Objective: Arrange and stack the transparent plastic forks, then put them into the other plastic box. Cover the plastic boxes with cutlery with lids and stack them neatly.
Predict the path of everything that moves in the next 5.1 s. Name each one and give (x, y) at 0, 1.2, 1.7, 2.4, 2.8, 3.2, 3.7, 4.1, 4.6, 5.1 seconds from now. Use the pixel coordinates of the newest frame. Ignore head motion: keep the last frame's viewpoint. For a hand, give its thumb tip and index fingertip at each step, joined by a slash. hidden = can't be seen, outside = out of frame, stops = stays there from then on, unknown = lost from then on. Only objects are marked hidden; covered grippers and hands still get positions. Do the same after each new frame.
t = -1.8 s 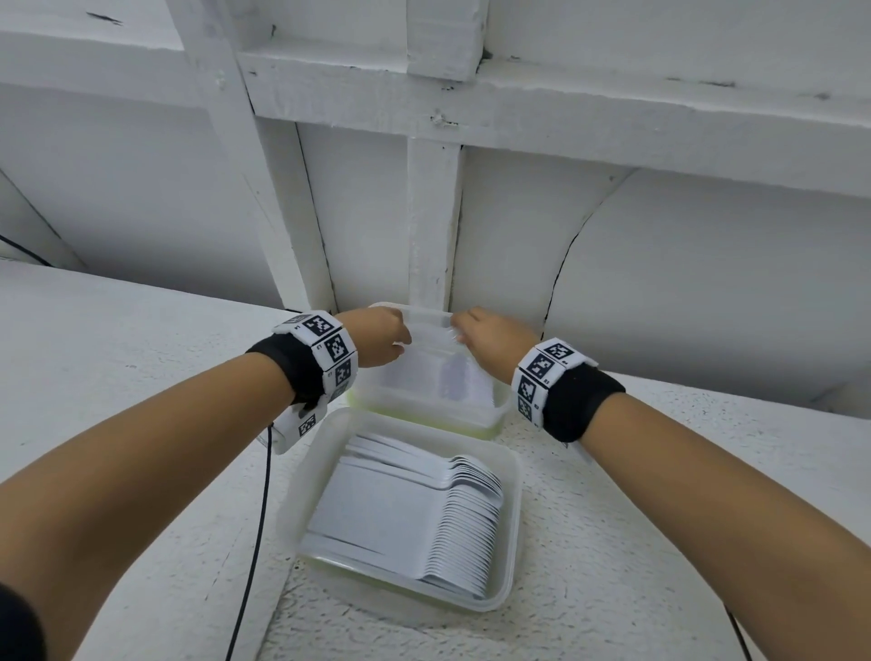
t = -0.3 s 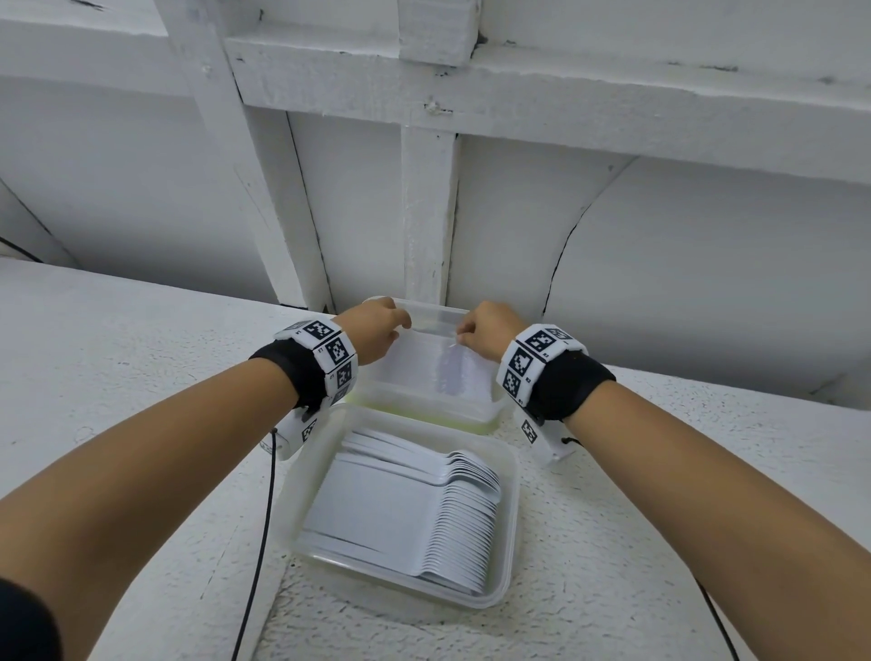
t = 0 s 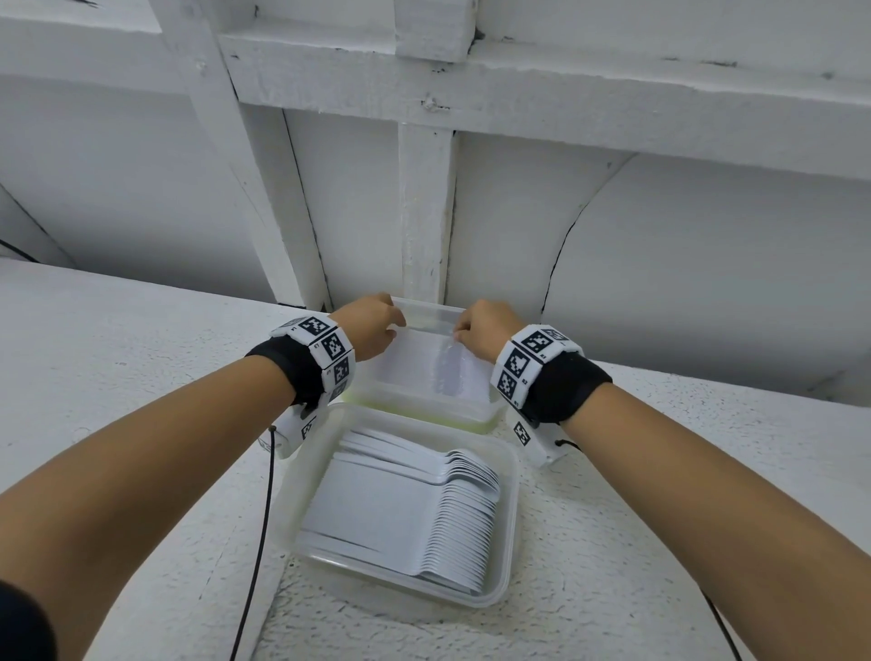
clear plastic box of white cutlery: (401, 503) (401, 503) (534, 548) outside stops
clear lid with green rim: hidden (398, 546) (398, 546) (398, 546) (407, 550) outside outside (701, 638) (695, 625) (694, 625)
left hand: (393, 325)/(402, 317) (331, 424)/(323, 398) (423, 469)/(417, 435) (534, 571)/(521, 532) (414, 615)/(431, 577) outside/(521, 599) (575, 537)/(582, 541) (581, 556)/(565, 545) (586, 548)/(570, 531) (580, 549)/(573, 574)
right hand: (465, 327)/(460, 335) (508, 484)/(516, 438) (671, 529)/(662, 481) (860, 645)/(839, 602) (673, 659)/(649, 612) outside/(567, 609) outside (835, 614)/(817, 594) (833, 606)/(814, 582) (841, 631)/(826, 602)

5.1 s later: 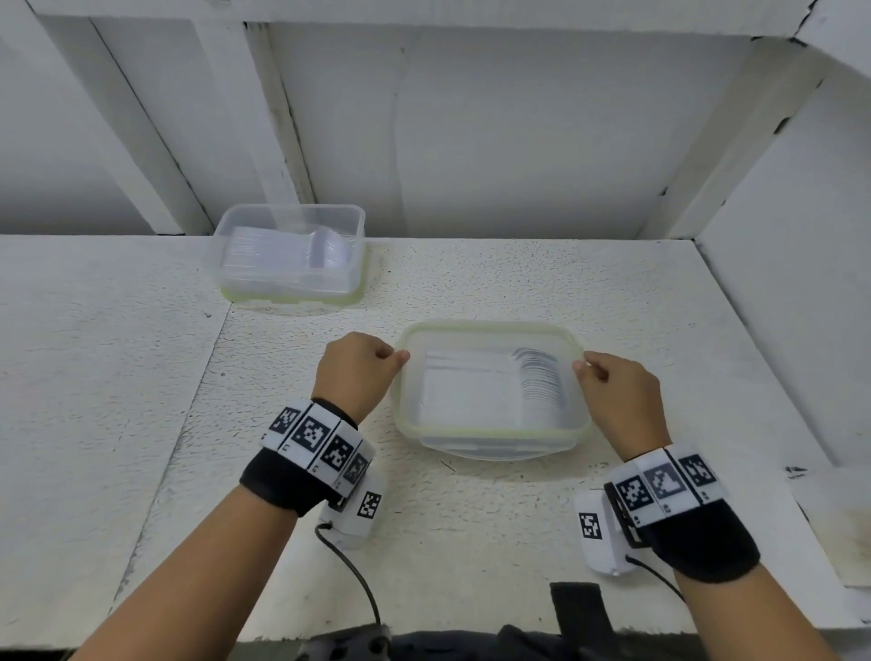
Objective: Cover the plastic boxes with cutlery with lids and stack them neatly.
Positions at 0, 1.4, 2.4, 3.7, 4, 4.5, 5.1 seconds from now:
clear plastic box of transparent forks: (290, 253) (290, 253) (291, 251) (286, 372) stops
clear lid with green rim: (293, 285) (293, 285) (293, 285) (293, 285) (293, 285) (295, 271) (261, 256)
left hand: (403, 347)/(401, 365) (490, 465)/(492, 376) (208, 242)/(194, 233) (184, 362)/(178, 381) (193, 280)/(204, 277) (241, 298)/(252, 285) (135, 219)/(147, 222)
right hand: (580, 360)/(584, 353) (494, 371)/(492, 323) (352, 233)/(363, 233) (364, 355)/(373, 367) (348, 266)/(344, 257) (342, 308)/(331, 288) (327, 183)/(324, 204)

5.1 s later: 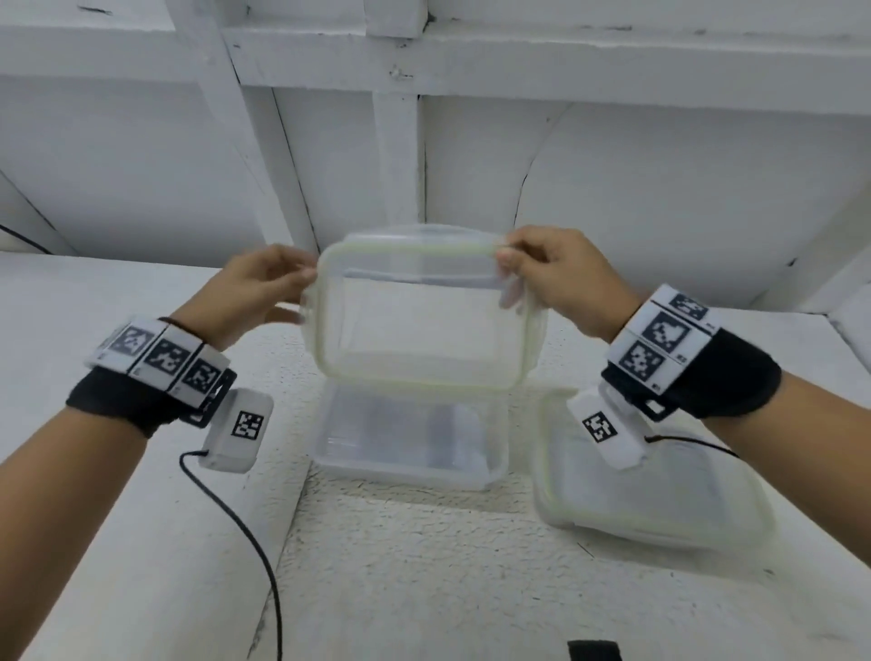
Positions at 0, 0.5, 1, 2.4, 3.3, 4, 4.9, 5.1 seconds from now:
clear lid with green rim: (422, 312) (409, 410) (408, 411) (410, 411) (409, 413) (409, 411) (417, 417) (416, 414)
left hand: (313, 269)/(322, 272) (329, 367)/(330, 379) (324, 372)/(327, 384) (329, 368)/(339, 367) (328, 383)/(322, 383) (326, 382)/(328, 386) (395, 486)/(394, 423) (389, 496)/(392, 426)
right hand: (500, 247)/(495, 268) (505, 364)/(496, 376) (503, 378)/(498, 374) (501, 378)/(492, 375) (501, 404)/(508, 383) (503, 415)/(505, 395) (429, 372)/(434, 358) (429, 371)/(434, 357)

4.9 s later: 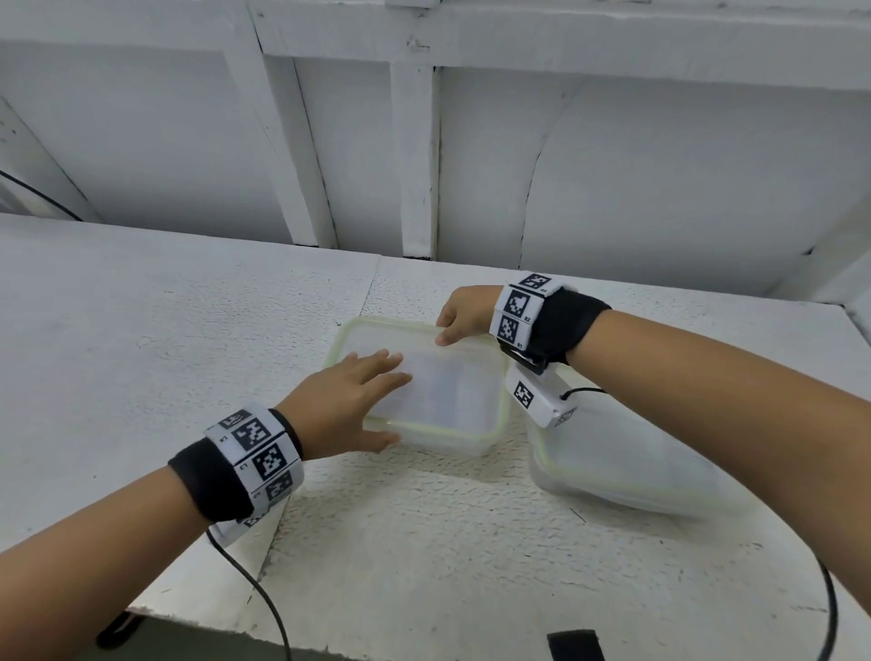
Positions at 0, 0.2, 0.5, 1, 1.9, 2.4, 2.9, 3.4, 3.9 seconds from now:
clear plastic box of white cutlery: (629, 457) (629, 457) (629, 457) (629, 457) (629, 457) (629, 457) (627, 443) (471, 365) (417, 355)
clear plastic box of transparent forks: (425, 395) (425, 395) (425, 395) (413, 388) (431, 279) (437, 273) stops
clear lid with green rim: (633, 444) (633, 444) (633, 444) (633, 444) (633, 444) (633, 444) (635, 433) (474, 354) (417, 345)
clear lid with green rim: (421, 382) (420, 380) (419, 381) (413, 377) (431, 265) stops
left hand: (397, 443)/(398, 387) (390, 453)/(397, 390) (383, 459)/(396, 389) (350, 344)/(332, 330) (379, 242)/(369, 260) (455, 268)/(456, 270) (548, 391)/(538, 397) (397, 317)/(403, 318) (346, 309)/(351, 310)
right hand: (434, 340)/(440, 329) (434, 339)/(440, 328) (435, 338)/(441, 326) (476, 360)/(504, 364) (493, 257)/(495, 261) (634, 330)/(628, 314) (702, 407)/(707, 393) (556, 345)/(548, 323) (489, 337)/(482, 318)

